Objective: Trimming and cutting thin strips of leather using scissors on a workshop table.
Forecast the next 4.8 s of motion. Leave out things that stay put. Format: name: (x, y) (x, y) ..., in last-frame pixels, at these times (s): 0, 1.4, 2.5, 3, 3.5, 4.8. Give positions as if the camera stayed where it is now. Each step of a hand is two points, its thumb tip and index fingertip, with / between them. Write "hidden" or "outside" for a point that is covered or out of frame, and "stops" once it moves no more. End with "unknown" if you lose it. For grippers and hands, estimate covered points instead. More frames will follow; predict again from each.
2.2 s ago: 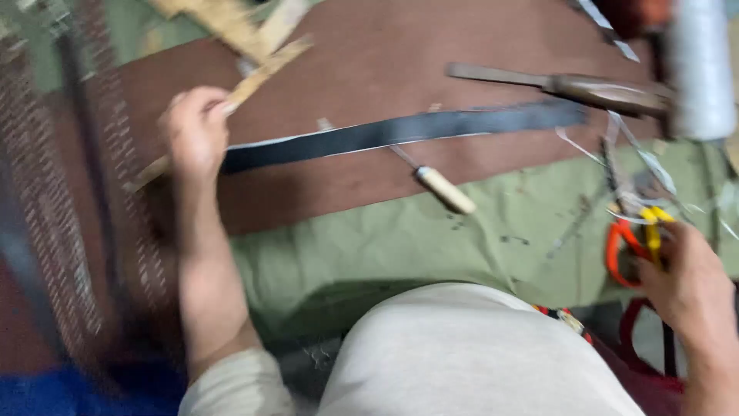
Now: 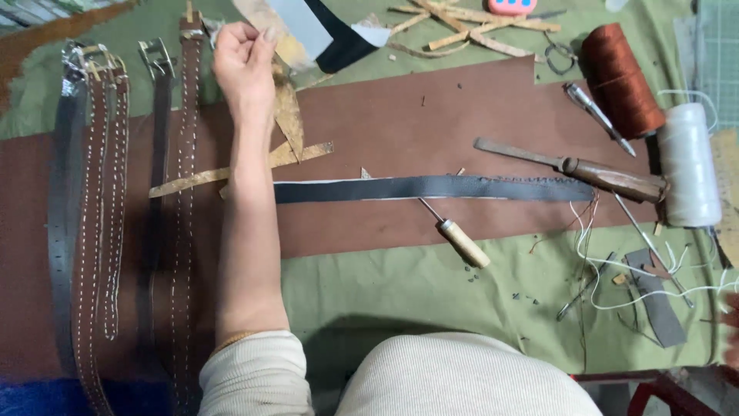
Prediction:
short rectangular tan leather piece: (271, 29) (363, 28) (374, 31) (373, 32) (373, 33) (393, 41)
left hand: (275, 34)/(265, 37) (382, 64)/(347, 25) (392, 65)/(361, 25) (391, 67)/(361, 28) (390, 68)/(361, 28) (409, 76)/(383, 38)

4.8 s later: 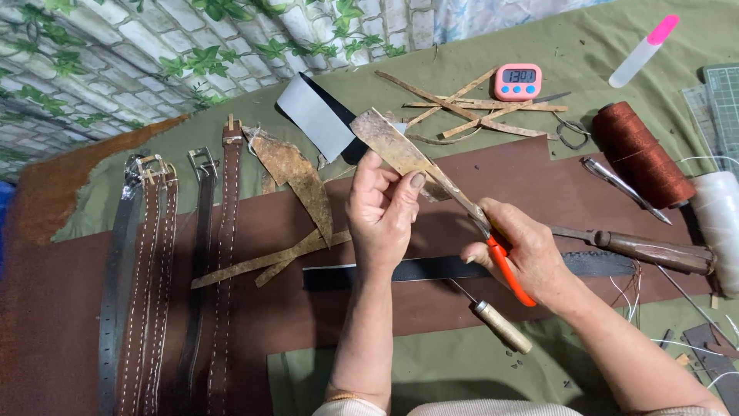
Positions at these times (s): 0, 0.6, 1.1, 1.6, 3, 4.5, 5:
short rectangular tan leather piece: (398, 153) (398, 154) (403, 151) (406, 152) (422, 153) (427, 155) (428, 154)
left hand: (416, 178)/(389, 149) (414, 179)/(390, 149) (417, 174)/(395, 148) (419, 176)/(397, 149) (433, 175)/(413, 149) (440, 175)/(422, 151) (440, 173)/(422, 150)
right hand: (464, 252)/(476, 209) (458, 254)/(472, 212) (459, 252)/(471, 207) (458, 243)/(466, 215) (467, 242)/(467, 218) (465, 245)/(463, 216) (469, 236)/(466, 223)

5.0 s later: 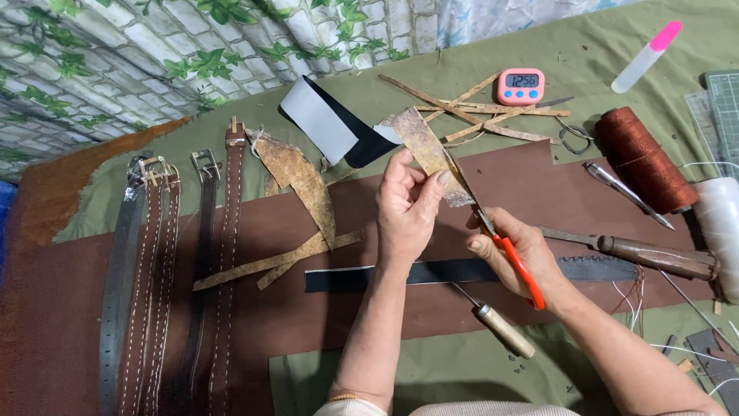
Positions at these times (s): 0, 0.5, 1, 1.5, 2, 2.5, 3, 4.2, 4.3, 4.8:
scissors with orange and yellow handles: (487, 223) (485, 223) (485, 222) (486, 223) (483, 222) (496, 221) (495, 222) (506, 221) (506, 209) (552, 184)
short rectangular tan leather piece: (431, 156) (429, 155) (430, 157) (432, 156) (431, 156) (448, 161) (447, 161) (470, 169) (468, 167) (458, 162)
left hand: (443, 176)/(425, 152) (441, 177)/(423, 152) (442, 178)/(423, 155) (444, 177)/(422, 155) (446, 175)/(426, 151) (461, 181)/(439, 159) (461, 182)/(440, 154) (480, 189)/(458, 159) (479, 187)/(457, 159) (465, 186)/(449, 153)
right hand: (471, 239)/(468, 225) (468, 241)/(467, 222) (472, 247)/(466, 224) (470, 239)/(466, 228) (469, 237)/(464, 223) (476, 231)/(471, 219) (472, 232)/(470, 223) (480, 228)/(478, 210) (487, 222)/(481, 198) (505, 212)/(522, 168)

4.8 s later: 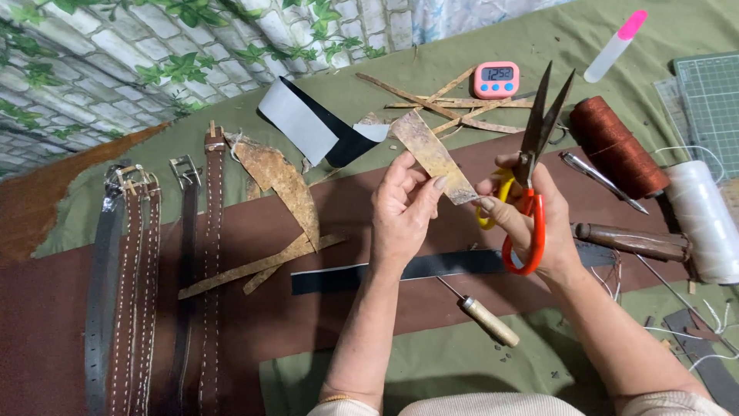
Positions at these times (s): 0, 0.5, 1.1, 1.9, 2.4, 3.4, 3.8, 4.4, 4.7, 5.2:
scissors with orange and yellow handles: (525, 176) (511, 186) (493, 210) (471, 207) (480, 214) (431, 250) (430, 248) (431, 249) (431, 245) (437, 245)
short rectangular tan leather piece: (433, 158) (448, 177) (443, 204) (414, 219) (427, 215) (342, 225) (353, 229) (356, 233) (357, 230) (362, 228)
left hand: (441, 182)/(424, 149) (456, 198)/(441, 176) (436, 197)/(418, 177) (420, 229)/(428, 230) (444, 239)/(448, 214) (361, 206)/(358, 195) (381, 211)/(370, 198) (384, 212)/(374, 201) stops
right hand: (481, 205)/(496, 161) (471, 217)/(479, 174) (474, 237)/(467, 200) (444, 230)/(448, 201) (460, 237)/(455, 208) (410, 275)/(423, 233) (408, 276)/(424, 231) (411, 268)/(422, 231) (417, 265)/(427, 231) (420, 261)/(428, 232)

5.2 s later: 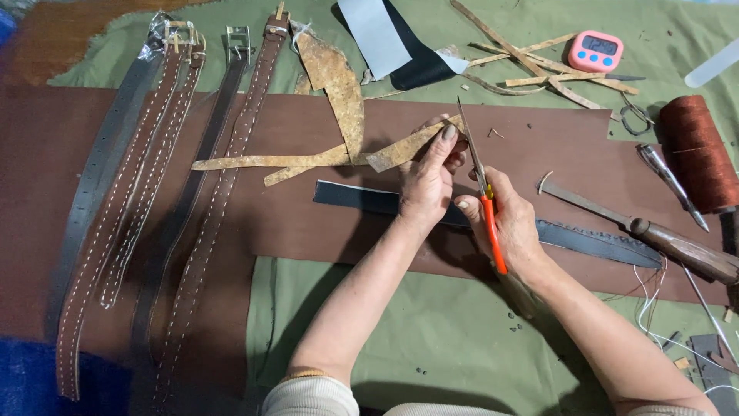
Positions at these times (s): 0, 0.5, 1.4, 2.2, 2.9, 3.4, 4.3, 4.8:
scissors with orange and yellow handles: (484, 188) (480, 187) (486, 185) (489, 184) (508, 176) (546, 147) (560, 143) (558, 140)
short rectangular tan leather piece: (416, 143) (413, 143) (417, 145) (422, 146) (436, 156) (457, 156) (479, 155) (479, 151)
left hand: (454, 129)/(445, 119) (454, 130)/(445, 120) (461, 132)/(450, 120) (465, 136)/(455, 123) (473, 144)/(467, 130) (501, 161)/(496, 150) (454, 136)/(467, 138) (456, 139)/(468, 135)
right hand: (461, 199)/(477, 174) (457, 200)/(476, 172) (461, 199)/(476, 172) (467, 193)/(478, 175) (473, 173)/(478, 168) (507, 171)/(525, 135) (520, 166)/(536, 131) (517, 167)/(532, 133)

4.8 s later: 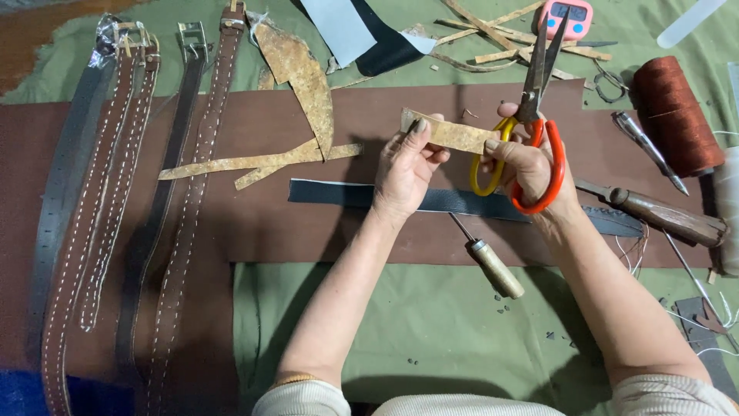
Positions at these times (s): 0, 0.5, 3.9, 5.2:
scissors with orange and yellow handles: (527, 116) (506, 129) outside outside
short rectangular tan leather piece: (450, 133) (439, 131) (445, 101) (445, 101)
large pointed tan leather scrap: (303, 79) (303, 79) (283, 73) (304, 49)
left hand: (424, 123)/(436, 117) (428, 125)/(431, 123) (325, 95)/(287, 83) (389, 79)/(392, 45)
right hand: (488, 146)/(501, 110) (472, 158)/(484, 121) outside outside

